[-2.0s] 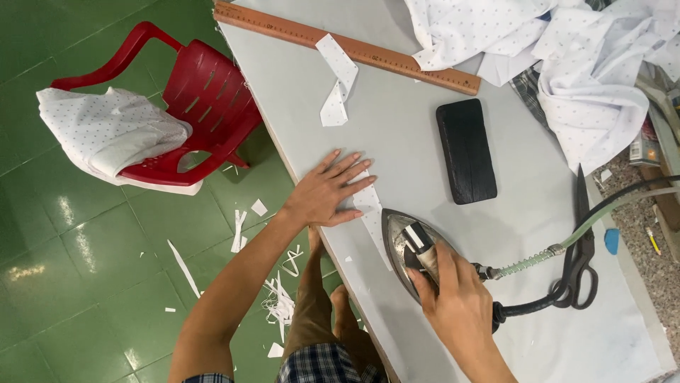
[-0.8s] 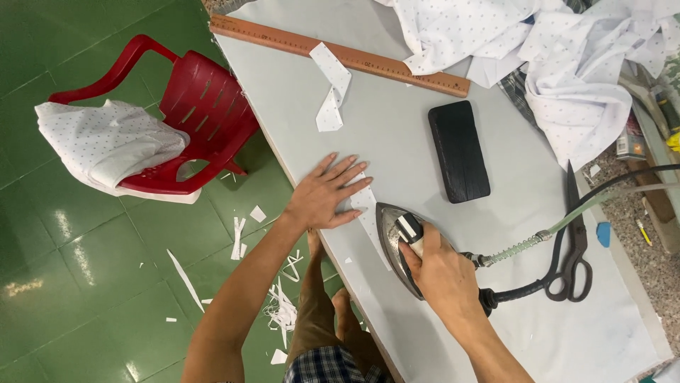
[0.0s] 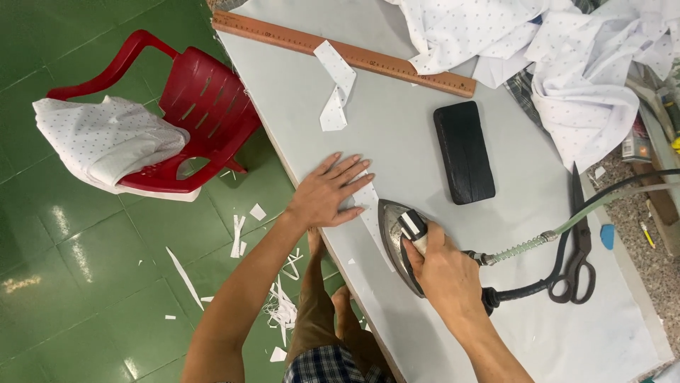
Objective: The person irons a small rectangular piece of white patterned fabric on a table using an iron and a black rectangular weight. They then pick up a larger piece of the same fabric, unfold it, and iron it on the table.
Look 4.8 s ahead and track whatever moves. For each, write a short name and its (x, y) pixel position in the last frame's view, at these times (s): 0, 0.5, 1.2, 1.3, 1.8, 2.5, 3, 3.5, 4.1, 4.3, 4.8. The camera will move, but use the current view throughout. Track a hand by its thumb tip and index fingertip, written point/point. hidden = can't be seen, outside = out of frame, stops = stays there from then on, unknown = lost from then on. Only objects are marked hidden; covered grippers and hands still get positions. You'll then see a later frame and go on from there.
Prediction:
steam iron: (420, 249) (413, 238) (397, 212) (397, 212) (397, 215) (401, 209) (397, 205) (396, 207) (408, 205) (396, 207) (411, 242)
black rectangular weight: (463, 152) (463, 152) (463, 152) (463, 152) (471, 169) (504, 287) (502, 313) (409, 339) (232, 174) (249, 131) (339, 145)
left hand: (365, 209)/(374, 176) (363, 202)/(369, 168) (360, 240)/(359, 224) (418, 329)/(410, 322) (523, 252)/(509, 207) (354, 232)/(349, 214) (322, 225)/(322, 213) (432, 382)/(456, 362) (201, 137)/(253, 148) (257, 78)/(262, 111) (343, 174)/(375, 157)
right hand: (406, 243)/(434, 229) (394, 231)/(423, 217) (381, 196)/(407, 198) (380, 192)/(409, 194) (388, 200)/(405, 183) (389, 195)/(412, 194) (385, 189)/(407, 192) (384, 189)/(407, 190) (385, 189)/(408, 185) (377, 195)/(395, 187) (386, 233)/(404, 231)

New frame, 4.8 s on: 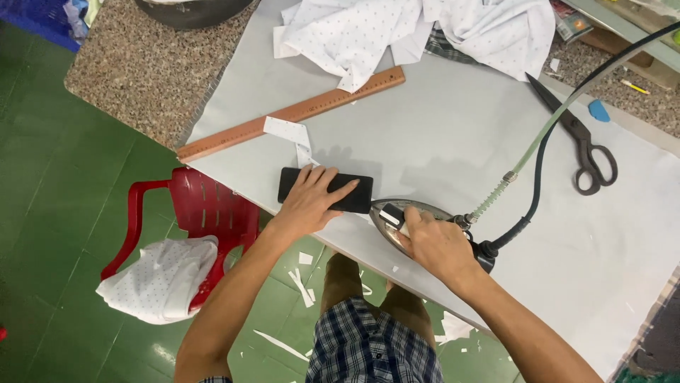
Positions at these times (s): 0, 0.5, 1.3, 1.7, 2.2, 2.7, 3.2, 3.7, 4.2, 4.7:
steam iron: (427, 231) (530, 279) (585, 288) (572, 252) (573, 251) (579, 256) stops
black rectangular weight: (325, 190) (407, 222) (383, 195) (426, 150) stops
small white dotted fabric strip: (361, 216) (361, 216) (361, 216) (361, 216) (393, 225) (390, 227) (397, 247) (411, 219) (404, 220) (405, 220)
left hand: (342, 211)/(357, 183) (414, 249)/(440, 227) (389, 221)/(417, 188) (424, 188)/(426, 180) (376, 215)/(375, 192) (360, 215)/(361, 212) (359, 234)/(362, 227) (361, 202)/(373, 205) (380, 249)/(379, 217) (422, 261)/(417, 226)
right hand: (402, 238)/(415, 227) (517, 289)/(524, 268) (578, 287)/(598, 268) (571, 237)/(595, 223) (569, 292)/(625, 256) (424, 241)/(429, 229) (437, 263)/(434, 256) (466, 242)/(454, 244) (434, 271)/(447, 242) (570, 310)/(612, 285)

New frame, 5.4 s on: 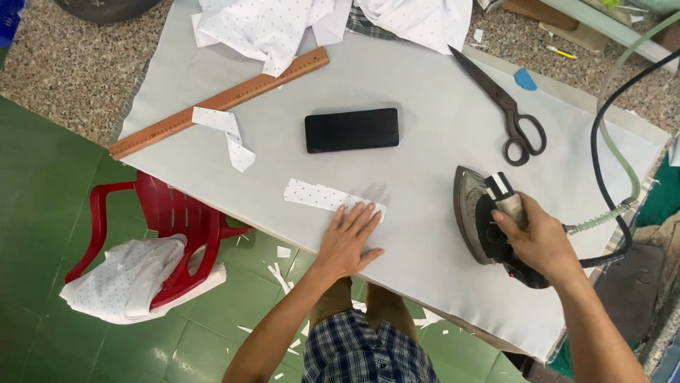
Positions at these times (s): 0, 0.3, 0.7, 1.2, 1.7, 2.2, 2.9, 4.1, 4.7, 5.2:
steam iron: (499, 223) (443, 226) (327, 199) (381, 223) (491, 276) (664, 318) (671, 315) hidden hidden hidden
black rectangular weight: (352, 130) (352, 127) (247, 116) (280, 199) (347, 212) (514, 239) (536, 237) stops
small white dotted fabric strip: (333, 199) (331, 201) (331, 201) (331, 201) (331, 201) (331, 201) (331, 201) (331, 201) (253, 176) (284, 185)
small white dotted fabric strip: (231, 131) (231, 131) (231, 131) (231, 131) (231, 131) (231, 131) (231, 131) (231, 131) (278, 164) (260, 179)
left hand: (383, 250)/(379, 212) (364, 156)/(372, 114) (248, 140)/(229, 104) (290, 214)/(294, 183) (356, 234)/(377, 207) (533, 266)/(556, 244) (400, 255)/(397, 243) (226, 120)/(217, 116) (244, 177)/(245, 184) (217, 160)/(225, 158)
right hand: (499, 214)/(508, 206) (416, 231)/(437, 211) (292, 221)/(303, 195) (351, 237)/(371, 222) (461, 281)/(483, 271) outside (592, 314)/(640, 295) (244, 139)/(249, 123) (236, 126)/(236, 130) (275, 186)/(285, 165)

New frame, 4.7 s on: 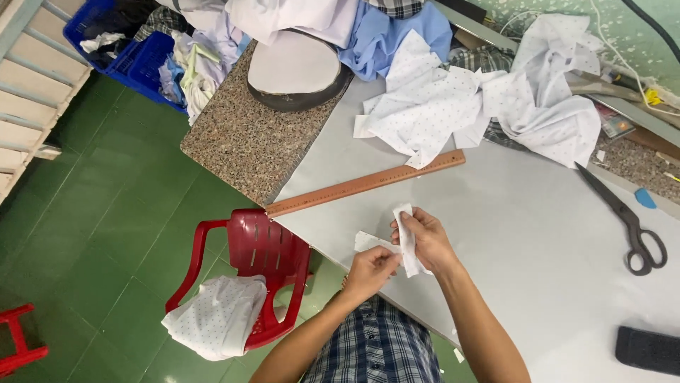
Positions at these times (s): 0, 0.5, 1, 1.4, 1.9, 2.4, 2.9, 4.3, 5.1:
black rectangular weight: (650, 351) (650, 351) (650, 351) (650, 351) (650, 351) (650, 351) outside outside outside
small white dotted fabric strip: (377, 246) (391, 252) (374, 258) (281, 272) (261, 257) stops
small white dotted fabric strip: (407, 240) (372, 246) (371, 247) (270, 269) (247, 261) stops
left hand: (400, 257)/(398, 262) (370, 236)/(369, 232) (311, 272)/(345, 267) (206, 280)/(208, 274) (225, 295)/(231, 291) (343, 204)/(347, 197) (565, 253)/(564, 220) (566, 241)/(561, 210) (471, 218)/(469, 203)
right hand: (401, 214)/(396, 215) (413, 264)/(418, 244) (336, 291)/(345, 293) (229, 282)/(237, 278) (224, 295)/(224, 292) (282, 363)/(287, 356) (662, 320)/outside (624, 222)/(649, 203) (526, 195)/(541, 185)

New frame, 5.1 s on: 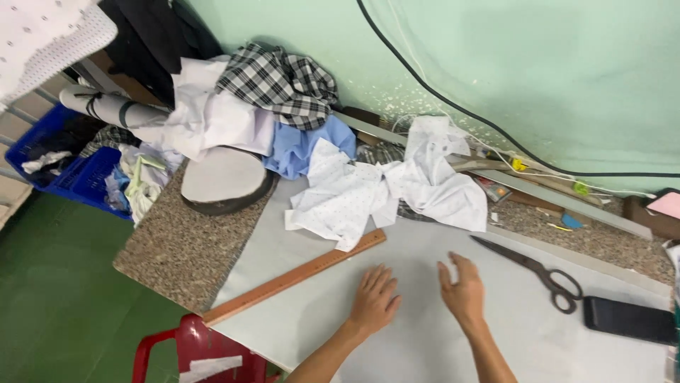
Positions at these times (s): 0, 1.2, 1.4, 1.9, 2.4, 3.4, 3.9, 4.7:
wooden ruler: (295, 277) (309, 275) (323, 202) (340, 170) stops
large white dotted fabric piece: hidden (482, 356) (482, 356) (482, 357) (523, 361) (488, 359) outside (458, 349)
left hand: (399, 296)/(395, 281) (319, 279)/(321, 270) (346, 209)/(358, 207) (456, 346)/(448, 314) (442, 304)/(445, 304) outside (578, 364)/(577, 372) (387, 366)/(385, 356)
right hand: (441, 266)/(451, 255) outside outside outside outside outside outside (480, 360)/(480, 352)

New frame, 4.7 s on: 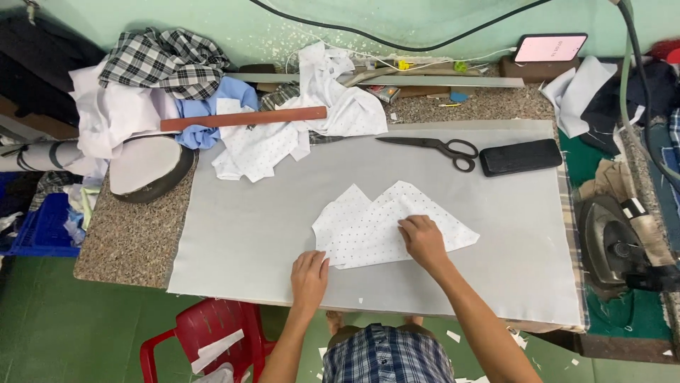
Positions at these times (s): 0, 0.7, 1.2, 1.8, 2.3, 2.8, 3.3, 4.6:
large white dotted fabric piece: (385, 228) (353, 226) (319, 238) (351, 330) (370, 247) (373, 253) (368, 247) (375, 229)
left hand: (327, 260)/(324, 253) (292, 263)/(294, 263) (206, 252)/(201, 251) (189, 308)/(186, 304) (288, 238)/(276, 223) (293, 265)/(273, 247) (299, 211)/(284, 201) (516, 178)/(520, 150)
right hand: (401, 227)/(400, 221) (396, 211)/(386, 203) (455, 207)/(440, 192) (528, 312)/(513, 302) (481, 257)/(494, 240) (468, 309)/(480, 284) (448, 225)/(460, 207) (631, 277)/(664, 249)

